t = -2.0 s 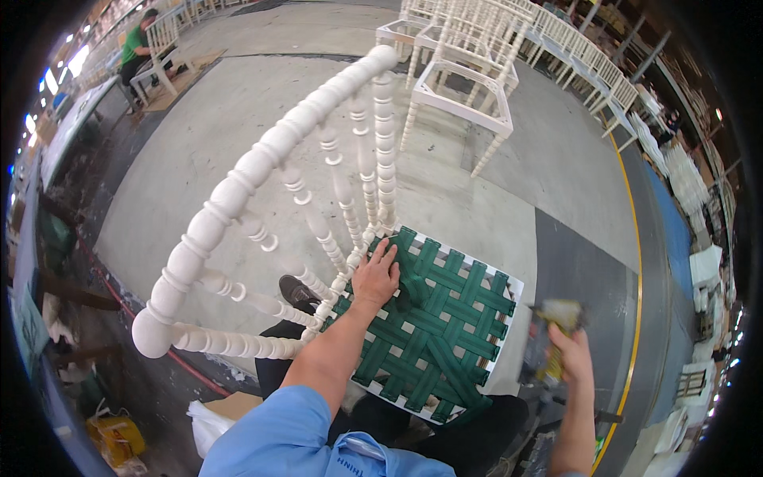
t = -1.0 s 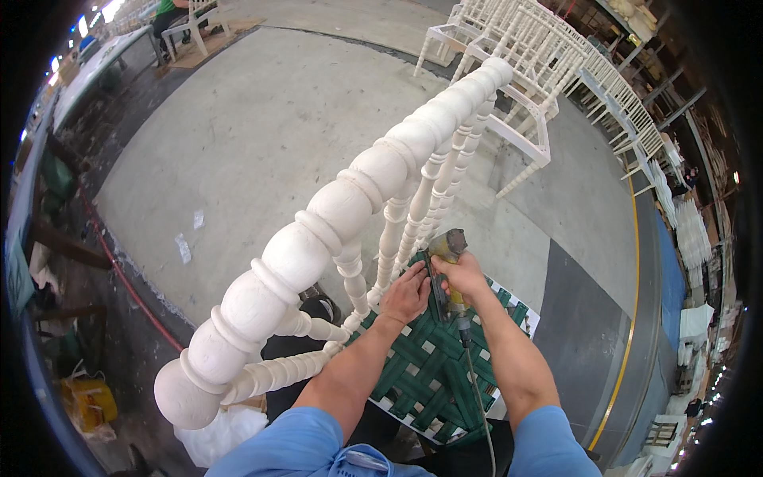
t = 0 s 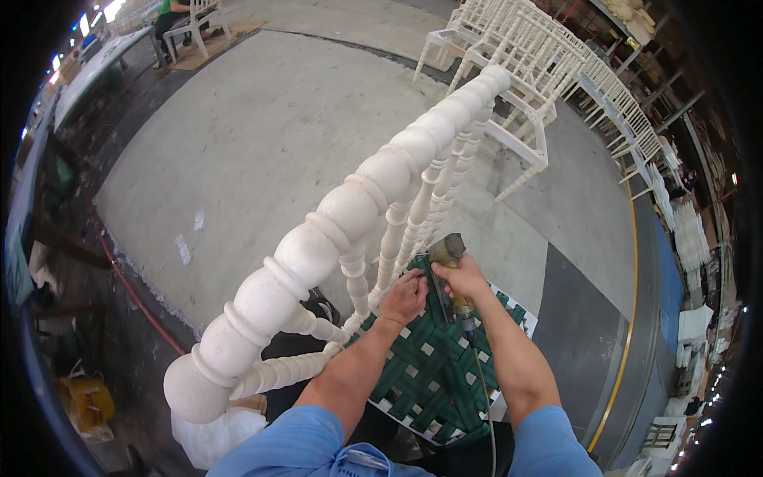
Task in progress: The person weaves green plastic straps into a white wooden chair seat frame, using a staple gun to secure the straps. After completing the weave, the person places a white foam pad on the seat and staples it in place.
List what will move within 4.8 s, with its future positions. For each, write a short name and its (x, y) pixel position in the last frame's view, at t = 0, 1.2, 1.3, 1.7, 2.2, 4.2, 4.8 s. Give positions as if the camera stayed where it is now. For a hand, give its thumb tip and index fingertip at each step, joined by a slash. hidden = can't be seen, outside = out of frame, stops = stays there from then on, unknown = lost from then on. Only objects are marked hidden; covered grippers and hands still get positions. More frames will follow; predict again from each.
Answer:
white wooden spindle-back chair with green webbed seat: (417, 340) (413, 310) (413, 309) (413, 306) (414, 305) (412, 296) (416, 292)
yellow pneumatic staple gun: (451, 277) outside outside outside stops
green webbing strap: (453, 388) (452, 398) (452, 398) (452, 398) (452, 398) (412, 409) (413, 397)
left hand: (426, 278)/(424, 281) (391, 404)/(378, 411) (397, 399)/(387, 406) (396, 387)/(398, 387) (376, 381)/(374, 374) (389, 371)/(371, 377) (394, 368)/(379, 371)
right hand: (432, 265)/(438, 264) (554, 474)/(544, 470) (553, 474)/(543, 471) (541, 444)/(545, 440) (429, 408)/(429, 409) (412, 439)/(406, 446) (411, 427)/(408, 430)

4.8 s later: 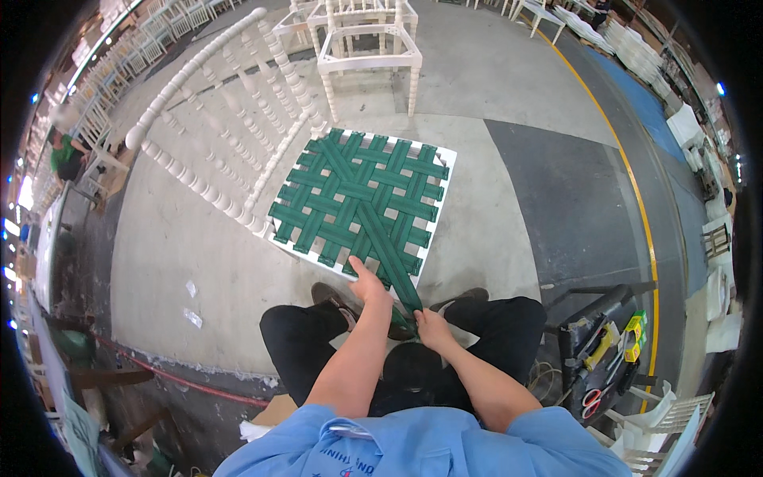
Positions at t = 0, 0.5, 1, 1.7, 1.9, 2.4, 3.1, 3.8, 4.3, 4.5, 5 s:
yellow pneumatic staple gun: (598, 347) (598, 347) (598, 344) (583, 310) (490, 292) (429, 288) (419, 292) (427, 288) (414, 287) (407, 287) (494, 288)
green webbing strap: (401, 280) (396, 289) (389, 288) (403, 281) (409, 279) (414, 276) (410, 268) (386, 279) (386, 280) (385, 279) (378, 290)
left hand: (353, 254)/(357, 274) (414, 306)/(397, 320) (404, 303)/(385, 319) (417, 303)/(404, 315) (419, 303)/(407, 315) (423, 302)/(415, 307) (423, 304)/(415, 311) (383, 248)/(394, 255) (382, 247)/(394, 254) (382, 248)/(394, 254) (384, 263)/(389, 274)
right hand: (415, 310)/(419, 318) (401, 316)/(402, 314) (598, 333)/(600, 338) (581, 287)/(584, 284) (480, 278)/(483, 283) (413, 280)/(423, 277) (405, 285)/(415, 284) (419, 279)/(426, 282) (407, 281)/(416, 283) (401, 283)/(411, 286) (493, 277)/(494, 276)

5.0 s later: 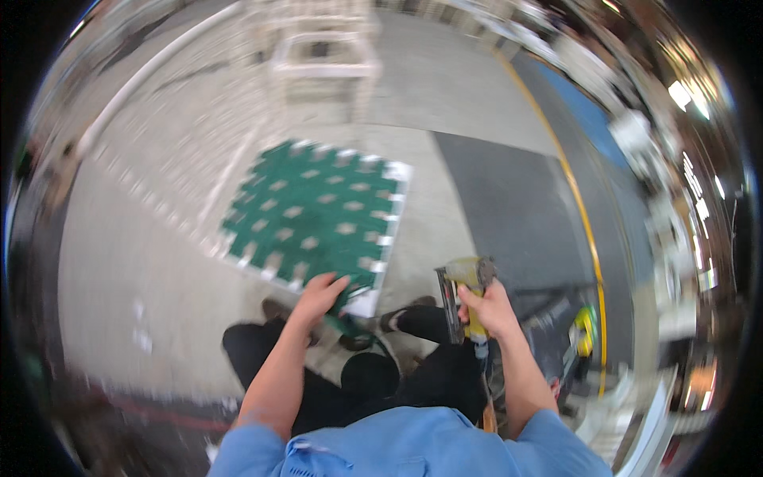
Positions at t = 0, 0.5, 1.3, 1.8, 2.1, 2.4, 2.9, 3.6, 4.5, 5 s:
white wooden spindle-back chair with green webbed seat: (298, 205) (298, 205) (298, 205) (298, 205) (298, 205) (298, 205) (298, 205) (309, 207) (327, 196) (343, 208)
yellow pneumatic staple gun: (466, 298) (559, 346) (568, 331) stops
green webbing strap: (341, 304) (344, 324) (342, 311) (328, 302) (330, 308) (342, 319) (357, 321) (374, 329) (350, 310) (399, 323)
red-handled scissors: (552, 390) (552, 390) (551, 401) (426, 306) (379, 291) (394, 292) (550, 402) hidden (568, 368) (568, 368)
left hand: (347, 277)/(350, 287) (349, 296)/(338, 295) (344, 290)/(350, 296) (333, 270)/(341, 274) (337, 279)/(343, 283) (344, 299)/(352, 296) (343, 296)/(360, 297) (349, 314)/(354, 312) (335, 293)/(338, 290) (388, 301)/(397, 296)
right hand: (457, 287)/(457, 286) (562, 330)/(552, 334) (548, 396)/(554, 391) (425, 322)/(431, 293) (385, 302)/(377, 281) (390, 302)/(390, 279) (548, 398)/(556, 402) (442, 202)/(442, 197) (401, 246)/(400, 251) (415, 274)/(407, 282)

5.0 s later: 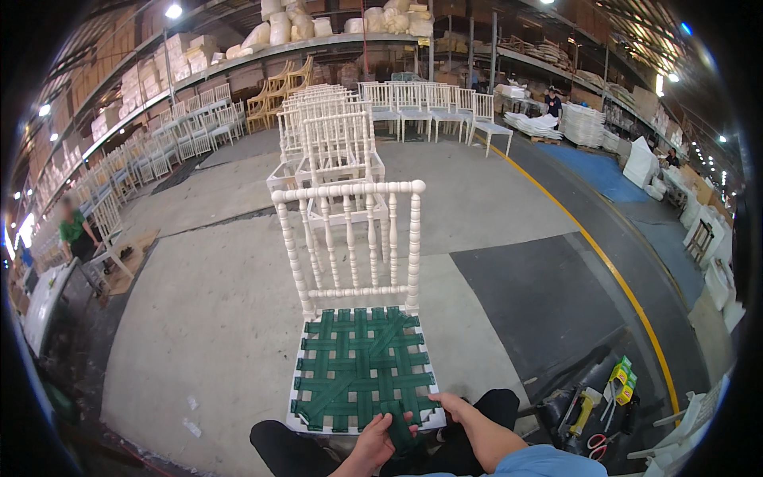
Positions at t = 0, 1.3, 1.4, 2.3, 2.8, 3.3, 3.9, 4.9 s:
green webbing strap: (399, 432) (419, 433) (413, 436) (377, 426) (409, 401) (371, 378) (368, 375) (356, 374)
left hand: (388, 414)/(399, 411) (377, 452)/(389, 442) (390, 443)/(399, 424) (355, 400)/(363, 404) (375, 374)/(366, 371) (361, 368)/(360, 375) (358, 373)/(357, 382) (337, 362)/(335, 361)
right hand: (425, 393)/(423, 400) (470, 409)/(452, 383) (443, 432)/(423, 405) (404, 450)/(403, 453) (439, 400)/(444, 393) (381, 363)/(368, 377) (373, 360)/(359, 377) (347, 357)/(343, 348)

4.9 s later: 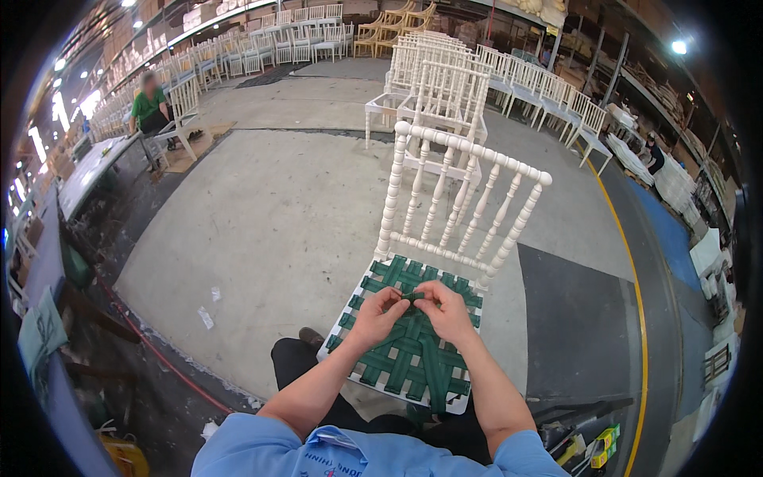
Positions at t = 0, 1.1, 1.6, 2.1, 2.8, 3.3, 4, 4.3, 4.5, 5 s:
yellow pneumatic staple gun: (570, 452) (570, 452) (570, 452) (570, 452) (570, 452) (558, 453) (436, 271) (410, 267) stops
green webbing strap: (420, 322) (414, 331) (399, 292) (398, 295) (415, 357) (413, 346) (414, 327) stops
left hand: (406, 304)/(404, 302) (385, 309)/(396, 318) (384, 277)/(382, 262) (390, 281)/(388, 268) (396, 275)/(394, 260) (385, 281)/(382, 270) (389, 281)/(387, 267) (390, 282)/(387, 268) (391, 283)/(388, 270) (389, 282)/(389, 276)
right hand: (418, 303)/(418, 293) (402, 304)/(402, 306) (390, 267)/(391, 267) (388, 264)/(394, 259) (546, 440)/(546, 442) (556, 452)/(567, 459) (424, 268)/(429, 267) (394, 260)/(401, 262) (392, 261)/(400, 264) (391, 263)/(397, 266)

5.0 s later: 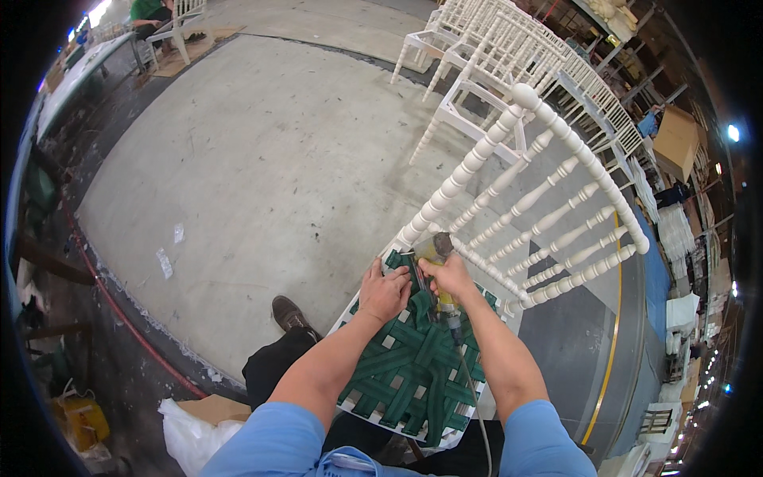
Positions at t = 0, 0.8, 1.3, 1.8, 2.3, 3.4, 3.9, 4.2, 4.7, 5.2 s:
white wooden spindle-back chair with green webbed seat: (420, 332) (420, 332) (420, 332) (420, 332) (429, 311) (427, 304) (428, 274) stops
yellow pneumatic staple gun: (440, 274) (439, 280) (467, 295) outside outside outside stops
green webbing strap: (432, 343) (433, 350) (433, 356) (430, 387) (419, 389) (419, 389) (419, 389) (408, 370) (424, 371) (421, 394)
left hand: (409, 283)/(409, 274) (409, 286)/(407, 280) (403, 277)/(404, 273) (398, 275)/(398, 261) (390, 426)/(383, 420) (363, 375)/(371, 378) (370, 365)/(361, 353) (406, 356)/(385, 338) (438, 346)/(430, 349) (421, 423)/(420, 426)
right hand: (420, 262)/(424, 266) (419, 269)/(424, 273) (451, 291)/(455, 294) (541, 472)/(538, 473) (542, 469)/(533, 471) (446, 379)/(441, 379) (432, 357)/(426, 356) (439, 381)/(437, 375) (454, 382)/(445, 377) (424, 358)/(403, 369)

